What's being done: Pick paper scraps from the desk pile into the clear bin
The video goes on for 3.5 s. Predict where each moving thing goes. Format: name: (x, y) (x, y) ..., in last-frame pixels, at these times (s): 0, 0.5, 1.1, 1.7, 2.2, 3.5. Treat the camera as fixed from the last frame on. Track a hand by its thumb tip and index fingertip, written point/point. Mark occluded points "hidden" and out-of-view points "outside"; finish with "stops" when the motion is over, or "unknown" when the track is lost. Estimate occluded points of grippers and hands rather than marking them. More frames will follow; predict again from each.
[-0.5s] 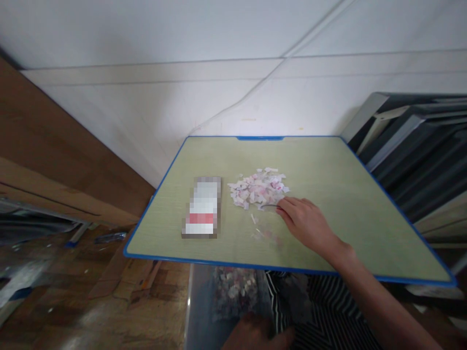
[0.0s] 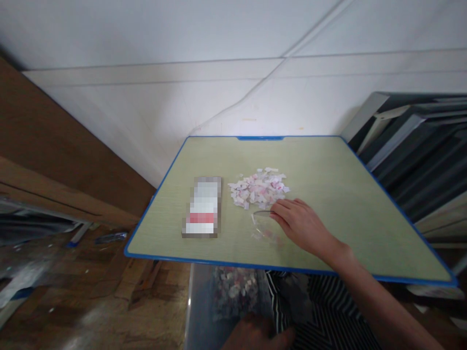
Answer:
clear plastic protractor: (266, 213) (269, 207) (301, 211) (255, 217) (308, 235) (232, 247)
right hand: (272, 213)/(274, 219) (278, 206)/(277, 212) (305, 211)/(306, 219) (262, 218)/(263, 224) (310, 229)/(317, 245) (239, 241)/(244, 250)

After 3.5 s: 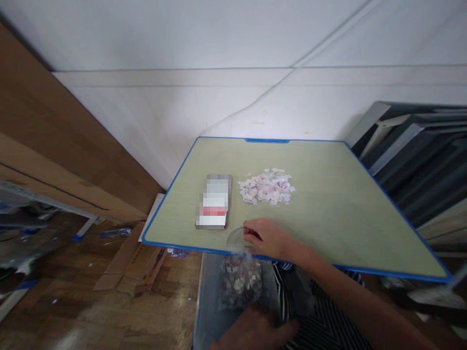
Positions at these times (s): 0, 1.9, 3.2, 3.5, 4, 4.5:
clear plastic protractor: (240, 240) (296, 199) (301, 207) (297, 205) (295, 203) (297, 199)
left hand: (278, 341)/(293, 325) (272, 345)/(286, 328) (271, 339)/(287, 323) (270, 340)/(287, 322) (269, 333)/(287, 322) (268, 330)/(287, 320)
right hand: (247, 235)/(252, 243) (297, 197)/(304, 205) (299, 202)/(306, 209) (298, 202)/(303, 208) stops

